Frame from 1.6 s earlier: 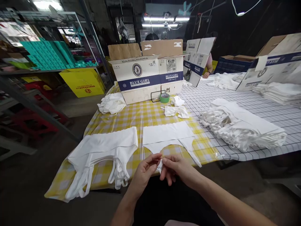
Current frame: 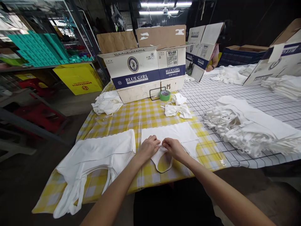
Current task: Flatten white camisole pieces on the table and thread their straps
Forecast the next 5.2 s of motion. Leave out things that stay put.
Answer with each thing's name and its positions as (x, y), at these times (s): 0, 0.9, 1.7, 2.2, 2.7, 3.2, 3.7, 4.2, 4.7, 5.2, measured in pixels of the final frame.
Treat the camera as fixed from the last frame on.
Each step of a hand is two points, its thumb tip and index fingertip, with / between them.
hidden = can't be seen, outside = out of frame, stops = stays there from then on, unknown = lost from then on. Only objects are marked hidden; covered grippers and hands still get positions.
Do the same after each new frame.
white camisole: (169, 137) (170, 135) (171, 134) (171, 134) (171, 134) (171, 135) (171, 136) (168, 138) (167, 123) (161, 94)
left hand: (159, 146)/(162, 144) (159, 141)/(160, 143) (160, 141)/(160, 143) (159, 141)/(159, 144) (159, 142)/(158, 145) (158, 145)/(160, 142) (156, 144)/(157, 139) (146, 132)/(142, 133) (143, 117)/(142, 116) (121, 84)/(121, 84)
right hand: (166, 144)/(163, 147) (165, 143)/(162, 140) (164, 140)/(161, 139) (162, 139)/(160, 139) (161, 141)/(158, 141) (166, 150)/(163, 148) (165, 207)/(160, 194) (188, 124)/(189, 124) (192, 116)/(193, 118) (206, 72)/(204, 79)

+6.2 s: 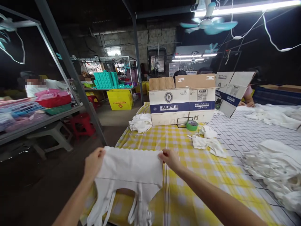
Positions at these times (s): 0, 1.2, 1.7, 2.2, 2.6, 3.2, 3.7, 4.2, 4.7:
white camisole: (130, 171) (144, 157) stops
white camisole: (208, 145) (206, 142) (206, 143) (213, 139) (221, 153) (204, 161) (204, 160) (213, 168) (210, 168)
right hand: (161, 154)/(165, 159) (204, 141)/(202, 134) (205, 146)/(201, 138) (223, 136)/(216, 129) (236, 123)/(225, 120) (216, 138)/(207, 141) (226, 130)/(220, 127) (212, 132)/(209, 131) (211, 138)/(207, 136)

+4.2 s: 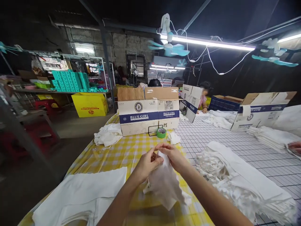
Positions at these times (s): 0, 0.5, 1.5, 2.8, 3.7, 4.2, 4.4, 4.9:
white camisole: (165, 182) (165, 181) (165, 172) (161, 168) (159, 168) (161, 170) stops
left hand: (161, 159)/(160, 152) (163, 159)/(163, 163) (129, 166)/(127, 162) (121, 146)/(117, 149) outside (141, 167)/(140, 166) (142, 160)/(139, 161) (143, 156)/(140, 161)
right hand: (161, 150)/(159, 149) (161, 155)/(160, 153) (206, 158)/(204, 160) (206, 141)/(204, 142) outside (187, 170)/(187, 173) (179, 161)/(180, 163) (179, 161)/(179, 160)

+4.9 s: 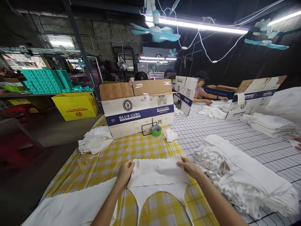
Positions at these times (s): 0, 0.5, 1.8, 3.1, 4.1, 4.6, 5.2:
white camisole: (158, 175) (164, 197) (158, 178) (154, 181) (155, 181) (158, 179) (158, 177)
left hand: (136, 163)/(133, 169) (114, 182)/(114, 184) (132, 177)/(136, 170) (182, 191)/(187, 181) (186, 197)/(187, 178) (210, 196)/(213, 189) (196, 190)/(200, 202)
right hand: (177, 163)/(177, 162) (204, 164)/(199, 164) (176, 159)/(177, 158) (187, 201)/(188, 204) outside (219, 189)/(219, 197) (198, 191)/(195, 193)

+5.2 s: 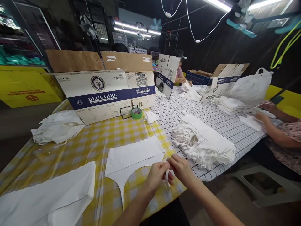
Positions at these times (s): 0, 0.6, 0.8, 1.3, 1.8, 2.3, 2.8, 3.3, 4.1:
left hand: (168, 162)/(171, 170) (147, 156)/(149, 158) (147, 154)/(149, 155) (147, 154)/(149, 156) (148, 155)/(148, 157) (145, 155)/(147, 158) (146, 156)/(147, 159) (147, 157)/(148, 159) (120, 153)/(121, 148)
right hand: (170, 162)/(168, 164) (158, 156)/(156, 158) (155, 156)/(151, 156) (154, 153)/(149, 154) (154, 152)/(150, 154) (151, 153)/(148, 156) (151, 156)/(146, 158) (150, 156)/(148, 158) (171, 165)/(168, 164)

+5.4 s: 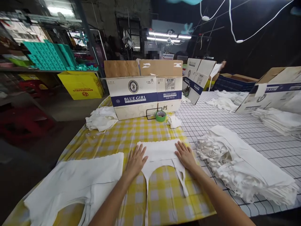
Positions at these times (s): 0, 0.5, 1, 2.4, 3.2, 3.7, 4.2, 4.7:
left hand: (146, 155)/(146, 146) (157, 178)/(158, 163) (154, 183)/(156, 168) (157, 190)/(162, 178) (155, 165)/(162, 170) (149, 165)/(153, 162) (151, 158)/(152, 159) (151, 158)/(152, 159)
right hand: (177, 149)/(176, 142) outside outside (172, 167)/(169, 169) (162, 164)/(156, 161) (159, 159)/(158, 161) (158, 159)/(156, 159) (158, 158)/(154, 157)

